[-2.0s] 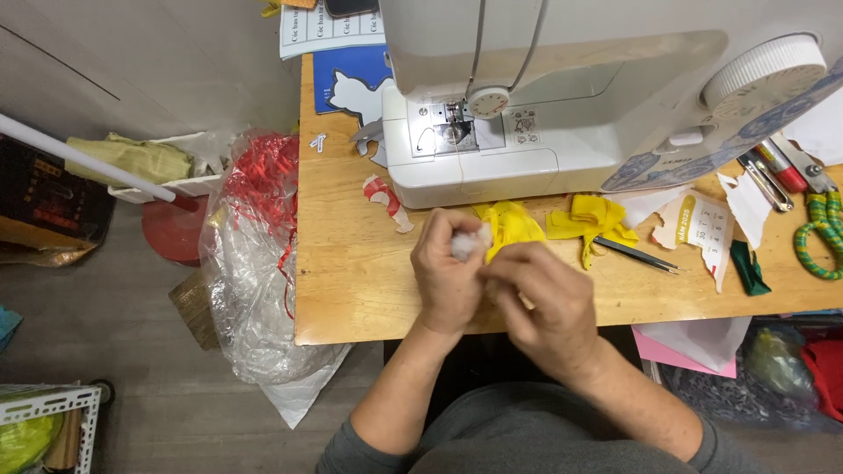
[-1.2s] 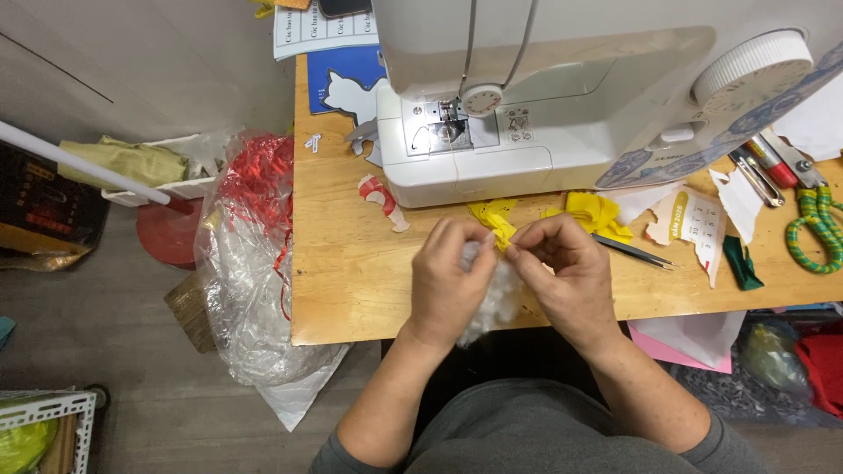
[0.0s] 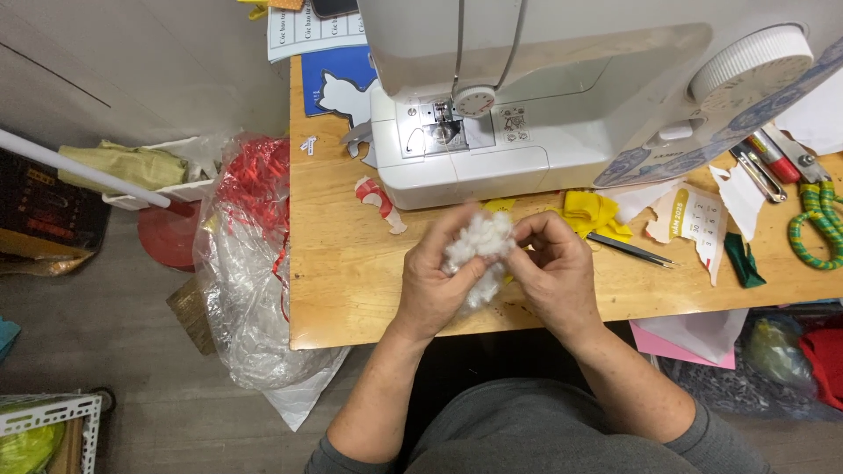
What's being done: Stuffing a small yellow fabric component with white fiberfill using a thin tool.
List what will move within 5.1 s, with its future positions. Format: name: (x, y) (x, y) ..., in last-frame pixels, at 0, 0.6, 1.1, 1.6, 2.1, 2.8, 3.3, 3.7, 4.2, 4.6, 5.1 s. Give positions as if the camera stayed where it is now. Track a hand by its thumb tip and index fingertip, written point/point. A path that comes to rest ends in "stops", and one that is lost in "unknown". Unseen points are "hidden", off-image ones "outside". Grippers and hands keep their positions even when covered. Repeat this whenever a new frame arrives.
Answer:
small yellow sewn fabric piece: hidden hidden (501, 231) (498, 230) (495, 225) (497, 226) (492, 223) (503, 218) (492, 224) (488, 219) (492, 214)
white fiberfill clump: (479, 253) (473, 273) (474, 269) (475, 285) (485, 296) (486, 299) (482, 297) (484, 296) (480, 302) (487, 305) (475, 275)
left hand: (492, 261)/(477, 216) (497, 263)/(482, 239) (483, 249)/(463, 237) (499, 263)/(486, 246) (486, 263)/(483, 248) (484, 261)/(486, 239) (484, 252)/(480, 240) (488, 250)/(494, 252) (485, 251)/(479, 227) (478, 247)/(478, 229) (476, 270)/(469, 238)
right hand: (504, 247)/(515, 240) (503, 254)/(512, 239) (504, 245)/(518, 233) (504, 258)/(515, 243) (507, 253)/(517, 242) (500, 258)/(507, 249) (494, 259)/(503, 251) (509, 249)/(518, 240) (500, 259)/(506, 248) (498, 244)/(486, 243) (513, 238)/(502, 232)

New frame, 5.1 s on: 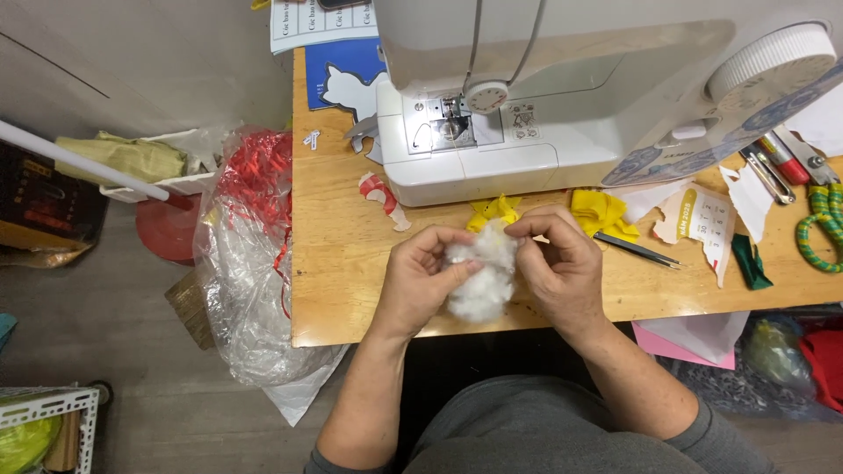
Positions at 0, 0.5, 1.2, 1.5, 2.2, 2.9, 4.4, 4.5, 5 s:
small yellow sewn fabric piece: (501, 212) (498, 218) (495, 212) (499, 209) (493, 211) (496, 214) (517, 203) (515, 204) (523, 203)
white fiberfill clump: (482, 274) (487, 280) (487, 282) (497, 283) (497, 286) (499, 292) (507, 256) (505, 257) (518, 264)
left hand: (483, 268)/(476, 236) (508, 256)/(486, 225) (492, 245)/(483, 226) (502, 252)/(495, 217) (492, 243)/(487, 241) (502, 247)/(480, 232) unknown
right hand: (521, 236)/(510, 230) (515, 247)/(510, 242) (508, 247)/(511, 245) (512, 246)/(519, 240) (512, 247)/(514, 241) (513, 253)/(522, 248) (532, 223)/(547, 212) (531, 224)/(547, 213) (541, 230)/(559, 220)

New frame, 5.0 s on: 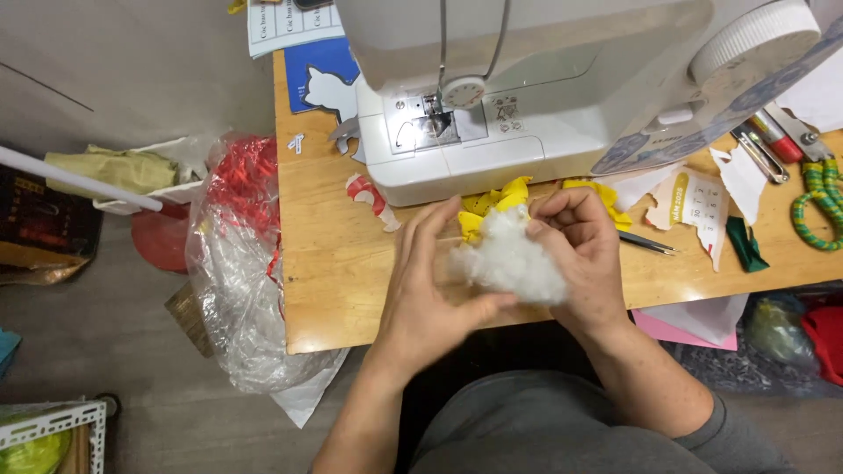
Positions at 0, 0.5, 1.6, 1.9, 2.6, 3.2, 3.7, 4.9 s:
small yellow sewn fabric piece: (510, 196) (517, 202) (518, 186) (495, 199) (491, 204) (486, 211) (509, 196) (483, 209)
white fiberfill clump: (508, 258) (500, 270) (495, 246) (487, 254) (486, 271) (483, 270) (489, 249) (481, 264)
left hand: (514, 302)/(463, 209) (500, 263)/(488, 248) (503, 279)/(520, 239) (483, 262)/(495, 242) (477, 257)/(493, 255) (479, 255)/(483, 236) (488, 268)/(510, 236) (490, 252)/(467, 218)
right hand: (529, 223)/(547, 212) (514, 254)/(531, 242) (517, 241)/(528, 239) (509, 249)/(515, 249) (513, 255)/(518, 257) (512, 256)/(517, 254) (525, 245)/(533, 244) (506, 266)/(517, 256)

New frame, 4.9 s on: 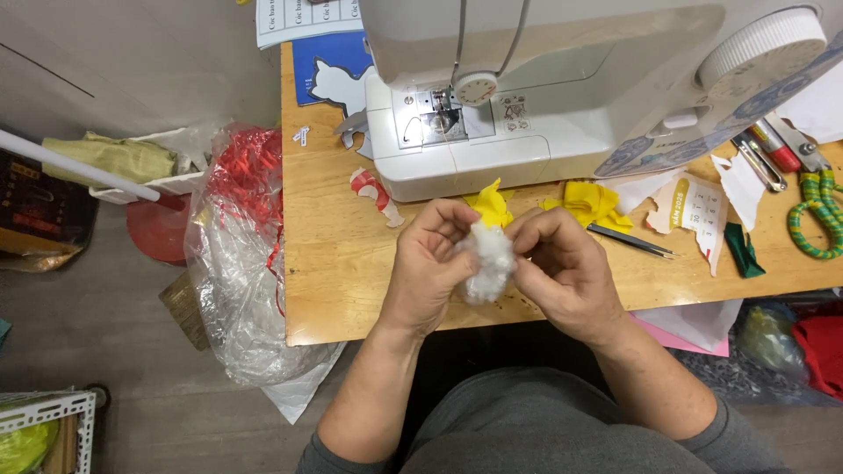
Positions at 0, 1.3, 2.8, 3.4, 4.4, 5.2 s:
left hand: (496, 250)/(473, 215) (491, 251)/(474, 238) (479, 238)/(466, 221) (483, 235)/(485, 239) (484, 243)/(462, 212) (503, 253)/(490, 226)
right hand: (511, 264)/(523, 254) (509, 259)/(522, 254) (505, 249)/(509, 245) (509, 246)/(529, 238) (503, 258)/(513, 258) (519, 250)/(537, 239)

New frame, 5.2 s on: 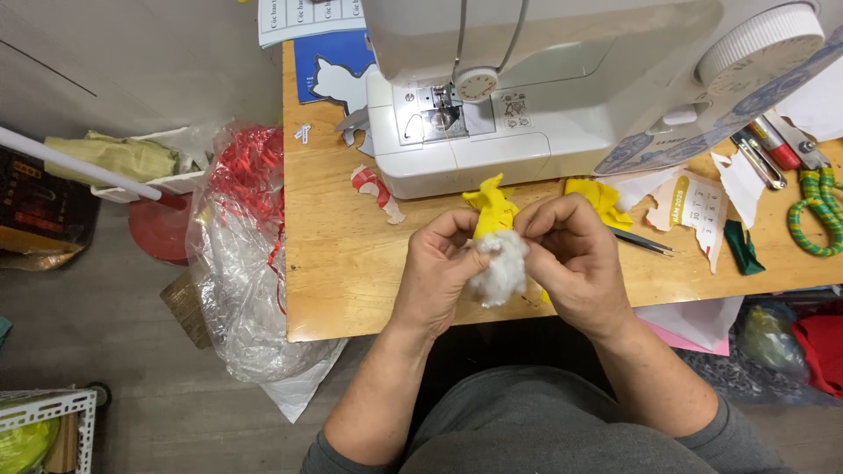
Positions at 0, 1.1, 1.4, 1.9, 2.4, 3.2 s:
small yellow sewn fabric piece: (493, 209) (490, 206) (509, 192) (497, 210) (505, 199) (495, 197)
white fiberfill clump: (498, 266) (476, 252) (487, 236) (476, 245) (495, 248) (487, 237)
left hand: (503, 248)/(490, 222) (480, 242)/(461, 219) (488, 258)/(457, 226) (485, 258)/(479, 224) (486, 259)/(491, 246) (493, 238)/(464, 221)
right hand: (519, 245)/(537, 234) (500, 250)/(506, 250) (523, 228)/(537, 222) (506, 256)/(520, 244) (512, 247)/(529, 236) (511, 244)/(511, 240)

